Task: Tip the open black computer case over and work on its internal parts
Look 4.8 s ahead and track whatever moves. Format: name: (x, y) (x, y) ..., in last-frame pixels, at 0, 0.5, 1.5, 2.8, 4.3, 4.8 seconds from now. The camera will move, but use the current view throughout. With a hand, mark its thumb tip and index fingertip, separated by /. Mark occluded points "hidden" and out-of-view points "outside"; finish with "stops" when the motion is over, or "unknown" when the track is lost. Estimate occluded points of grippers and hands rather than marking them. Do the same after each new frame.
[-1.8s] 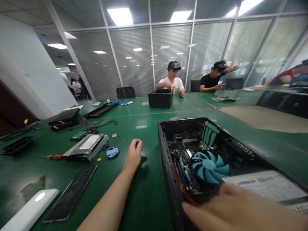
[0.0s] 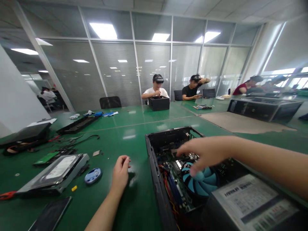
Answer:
black computer case with teal fan: (205, 183) (188, 161) (150, 113) stops
black computer case with dark fan and mesh vents: (159, 103) (159, 103) (159, 103) (194, 180) (199, 190) (199, 190)
left hand: (129, 158)/(130, 159) (121, 158)/(122, 162) (125, 157)/(124, 160) (128, 157)/(129, 158) (132, 158)/(133, 161) (131, 158)/(131, 160)

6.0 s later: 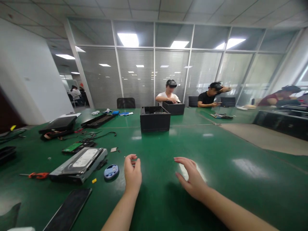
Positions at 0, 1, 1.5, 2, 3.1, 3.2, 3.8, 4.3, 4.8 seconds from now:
black computer case with teal fan: (174, 108) (225, 133) (229, 144) hidden (230, 194) (230, 194) (230, 194) (199, 174) (156, 116)
left hand: (138, 158)/(135, 156) (144, 158)/(141, 157) (147, 159)/(143, 157) (154, 161)/(151, 158) (154, 161)/(150, 158) (154, 161)/(150, 158) (151, 160)/(147, 158) (136, 158)/(133, 156) (143, 158)/(139, 155)
right hand: (180, 174)/(176, 162) (221, 134)/(227, 128) (218, 157)/(225, 151) unknown

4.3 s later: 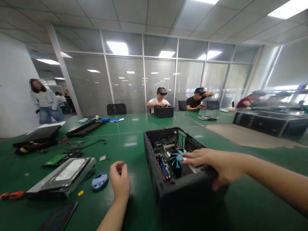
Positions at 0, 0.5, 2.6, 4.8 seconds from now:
black computer case with teal fan: (184, 173) (146, 122) stops
black computer case with dark fan and mesh vents: (164, 111) (164, 111) (211, 165) (190, 178)
left hand: (126, 165)/(123, 163) (133, 165)/(129, 162) (138, 167)/(137, 164) (129, 163)/(129, 163)
right hand: (216, 190)/(185, 160) (153, 154)/(150, 140) (189, 156)/(198, 156) (218, 204)/(189, 175)

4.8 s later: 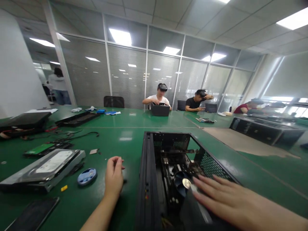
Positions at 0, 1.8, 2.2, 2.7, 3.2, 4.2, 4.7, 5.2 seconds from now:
black computer case with teal fan: (160, 110) (160, 110) (196, 140) (204, 165) (202, 190) (199, 188) (199, 188) (179, 171)
black computer case with dark fan and mesh vents: (185, 183) (165, 110) stops
left hand: (120, 160)/(120, 161) (126, 162)/(124, 161) (127, 162)/(125, 161) (130, 163)/(127, 161) (132, 164)/(129, 161) (142, 174)/(145, 162) (165, 206)/(168, 173) (124, 170)/(123, 155)
right hand: (214, 214)/(186, 180) (196, 220)/(192, 197) (194, 143)/(198, 136) (202, 176)/(202, 177) (169, 196)/(187, 203) (173, 146)/(171, 145) (195, 181)/(184, 165) (202, 184)/(190, 161)

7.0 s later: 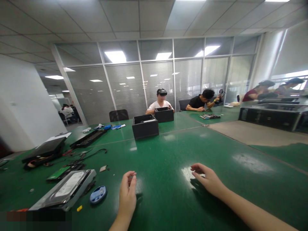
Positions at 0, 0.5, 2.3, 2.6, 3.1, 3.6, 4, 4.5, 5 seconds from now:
black computer case with dark fan and mesh vents: (164, 115) (164, 115) hidden hidden (210, 213) (207, 213) (190, 204) (153, 143) (165, 117)
right hand: (194, 173)/(192, 169) (196, 164)/(195, 151) (179, 177)/(172, 164) (179, 173)/(174, 164) (173, 159)/(172, 160) (173, 165)/(175, 161) outside (165, 149)/(158, 137) (182, 181)/(179, 168)

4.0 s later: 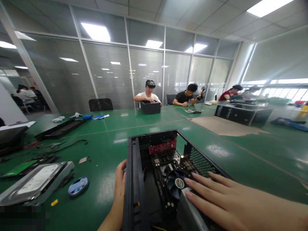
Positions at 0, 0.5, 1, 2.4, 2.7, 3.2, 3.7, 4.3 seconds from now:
black computer case with teal fan: (151, 107) (151, 107) (151, 107) (188, 166) (190, 181) stops
black computer case with dark fan and mesh vents: (173, 183) (140, 133) (153, 108) stops
left hand: (130, 170)/(130, 161) (97, 167)/(102, 164) (114, 165)/(116, 161) (123, 166)/(125, 173) (124, 166)/(126, 173) (124, 165)/(128, 173) stops
right hand: (222, 225)/(184, 202) (153, 139)/(146, 127) (167, 166)/(165, 155) (188, 197)/(183, 188) (178, 168)/(173, 163) (167, 145)/(165, 145) (166, 141)/(163, 139) (166, 141)/(163, 141)

